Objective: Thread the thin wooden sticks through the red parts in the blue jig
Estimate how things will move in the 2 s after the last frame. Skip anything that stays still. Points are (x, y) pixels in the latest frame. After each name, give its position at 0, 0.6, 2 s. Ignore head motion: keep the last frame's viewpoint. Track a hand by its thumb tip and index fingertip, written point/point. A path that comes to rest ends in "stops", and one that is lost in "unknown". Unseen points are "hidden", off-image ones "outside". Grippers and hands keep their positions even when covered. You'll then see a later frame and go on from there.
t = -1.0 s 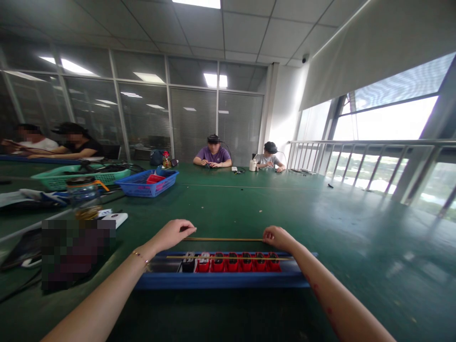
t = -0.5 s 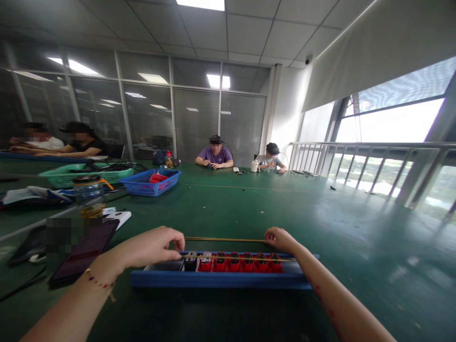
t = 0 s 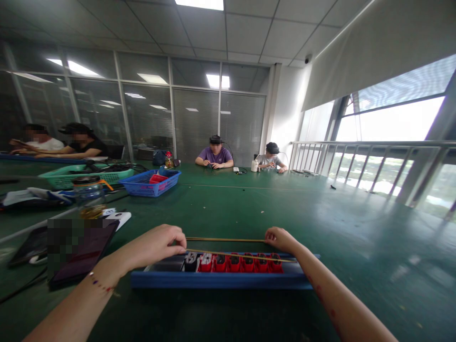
thin wooden stick: (235, 255) (222, 234) (234, 226)
thin wooden stick: (227, 238) (227, 238) (234, 225)
thin wooden stick: (227, 240) (227, 240) (234, 225)
left hand: (187, 248)/(185, 254) (181, 226)/(179, 229) (194, 229)/(198, 228)
right hand: (267, 241)/(266, 241) (266, 229)/(265, 235) (275, 229)/(271, 227)

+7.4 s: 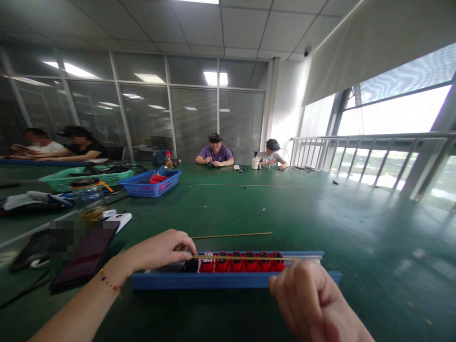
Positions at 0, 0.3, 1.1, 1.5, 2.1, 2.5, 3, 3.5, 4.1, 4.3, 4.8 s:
thin wooden stick: (239, 259) (239, 259) (226, 258) (224, 258) (240, 238) (233, 237) (232, 239) (232, 228) (233, 248) (233, 251) (233, 257)
thin wooden stick: (232, 235) (232, 235) (232, 235) (232, 235) (232, 235) (233, 235) (232, 238) (232, 227) (233, 244) (233, 247) (233, 253)
thin wooden stick: (241, 257) (240, 257) (234, 238) (235, 239) (236, 239) (233, 239) (232, 239) (232, 228) (233, 246) (233, 249) (233, 255)
left hand: (192, 255)/(195, 256) (193, 256)/(196, 254) (197, 236)/(196, 238) (199, 239)/(199, 239) (200, 239)/(201, 239) (198, 241)/(200, 239) (190, 239)/(198, 241) (192, 231)/(195, 232) (195, 241)/(192, 248) (195, 245)/(193, 249) (196, 249)/(194, 254)
right hand: outside (276, 228)/(277, 239) (286, 264)/(278, 255) (290, 263)/(276, 256) (297, 242)/(285, 238) (271, 236)/(268, 239) (272, 236)/(262, 234) (273, 229)/(268, 230) (277, 245)/(273, 243) (275, 248)/(273, 248) (274, 254)/(273, 255)

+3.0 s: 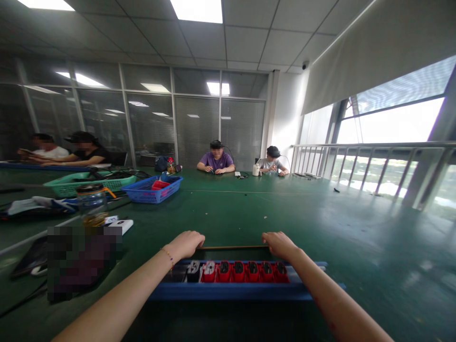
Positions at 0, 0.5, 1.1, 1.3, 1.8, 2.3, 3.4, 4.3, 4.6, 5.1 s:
thin wooden stick: (234, 248) (234, 236) (236, 256) (236, 260) (236, 266) (235, 267) (233, 266) stops
thin wooden stick: (234, 247) (234, 235) (236, 253) (236, 256) (236, 262) (235, 263) (233, 262) (233, 260) (234, 253) (229, 227)
thin wooden stick: (234, 248) (234, 236) (237, 255) (237, 259) (237, 265) (236, 265) stops
left hand: (192, 247)/(200, 249) (195, 239)/(197, 240) (198, 249)/(195, 256) (198, 253)/(196, 258) (200, 258)/(197, 263) (199, 259)/(199, 264) (195, 258)/(186, 268) (194, 252)/(188, 259) (193, 244)/(195, 245) (190, 225)/(190, 227)
right hand: (274, 245)/(264, 242) (275, 238)/(270, 239) (279, 254)/(275, 253) (277, 257)/(275, 258) (277, 264)/(276, 264) (275, 260)/(274, 262) (275, 259)/(274, 265) (275, 259)/(273, 265) (276, 260)/(274, 264) (277, 261)/(285, 262)

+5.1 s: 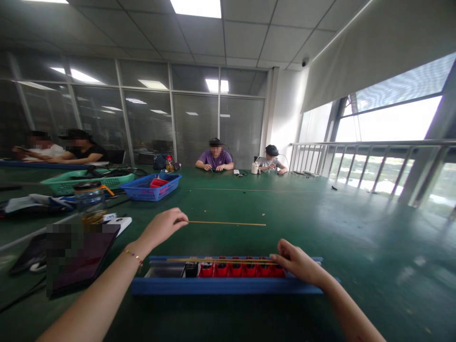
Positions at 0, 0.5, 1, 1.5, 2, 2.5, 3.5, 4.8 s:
thin wooden stick: (228, 261) (228, 261) (228, 261) (228, 261) (228, 261) (228, 261) (224, 239) (232, 246)
thin wooden stick: (227, 223) (232, 242) stops
thin wooden stick: (228, 259) (229, 260) (243, 242) (234, 244) stops
left hand: (187, 222)/(188, 224) (196, 241)/(197, 243) (197, 242)/(198, 244) (201, 239)/(198, 244) (201, 242)/(198, 244) (199, 244)/(195, 249) (180, 236)/(181, 238) (192, 243)/(199, 246)
right hand: (274, 257)/(281, 257) (279, 257)/(285, 267) (290, 235)/(294, 249) (277, 247)/(284, 251) (266, 245)/(267, 246) (269, 244)/(264, 245) (270, 240)/(264, 240) (272, 247)/(265, 246)

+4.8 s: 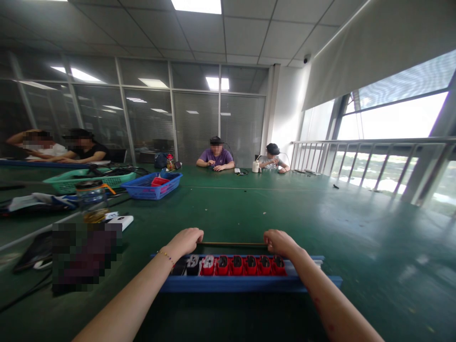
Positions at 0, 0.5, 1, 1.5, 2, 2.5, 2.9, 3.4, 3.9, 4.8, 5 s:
thin wooden stick: (233, 244) (235, 235) (235, 232) (236, 231) (238, 235) (236, 256) (236, 259) (236, 260) (236, 259) (230, 261) (230, 261)
thin wooden stick: (233, 243) (235, 235) (235, 232) (236, 231) (238, 233) (237, 254) (236, 255) (236, 256) (236, 256) (236, 245) (233, 228)
thin wooden stick: (233, 244) (235, 235) (235, 233) (236, 231) (238, 234) (237, 255) (236, 257) (236, 257) (236, 257) (232, 259) (231, 259)
left hand: (193, 241)/(200, 245) (199, 236)/(202, 240) (201, 233)/(204, 237) (202, 235)/(207, 238) (204, 233)/(206, 229) (195, 253)/(196, 253) (194, 259)/(194, 255) (194, 256)/(195, 254) (195, 256)/(195, 255) (197, 235)/(195, 238) (188, 219)/(187, 219)
right hand: (273, 246)/(267, 244) (272, 237)/(268, 239) (273, 234)/(267, 233) (271, 232)/(265, 231) (273, 240)/(271, 237) (281, 256)/(279, 254) stops

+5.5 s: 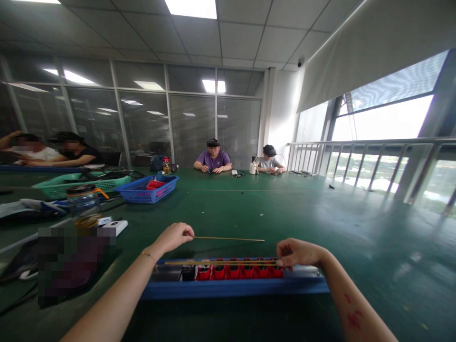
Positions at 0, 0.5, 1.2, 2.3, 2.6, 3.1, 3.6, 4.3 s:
thin wooden stick: (226, 264) (226, 264) (226, 264) (226, 264) (226, 264) (231, 264) (234, 252) (228, 245)
thin wooden stick: (226, 262) (225, 259) (244, 235) (228, 244) stops
left hand: (193, 238)/(193, 239) (194, 245)/(196, 246) (193, 244)/(196, 245) (194, 245)/(195, 246) (196, 241)/(196, 243) (183, 269)/(190, 265) (185, 245)/(184, 248) (193, 248)/(196, 246)
right hand: (280, 264)/(283, 264) (276, 254)/(279, 257) (288, 227)/(290, 238) (265, 244)/(265, 244) (265, 243)/(262, 242) (264, 244)/(260, 244) stops

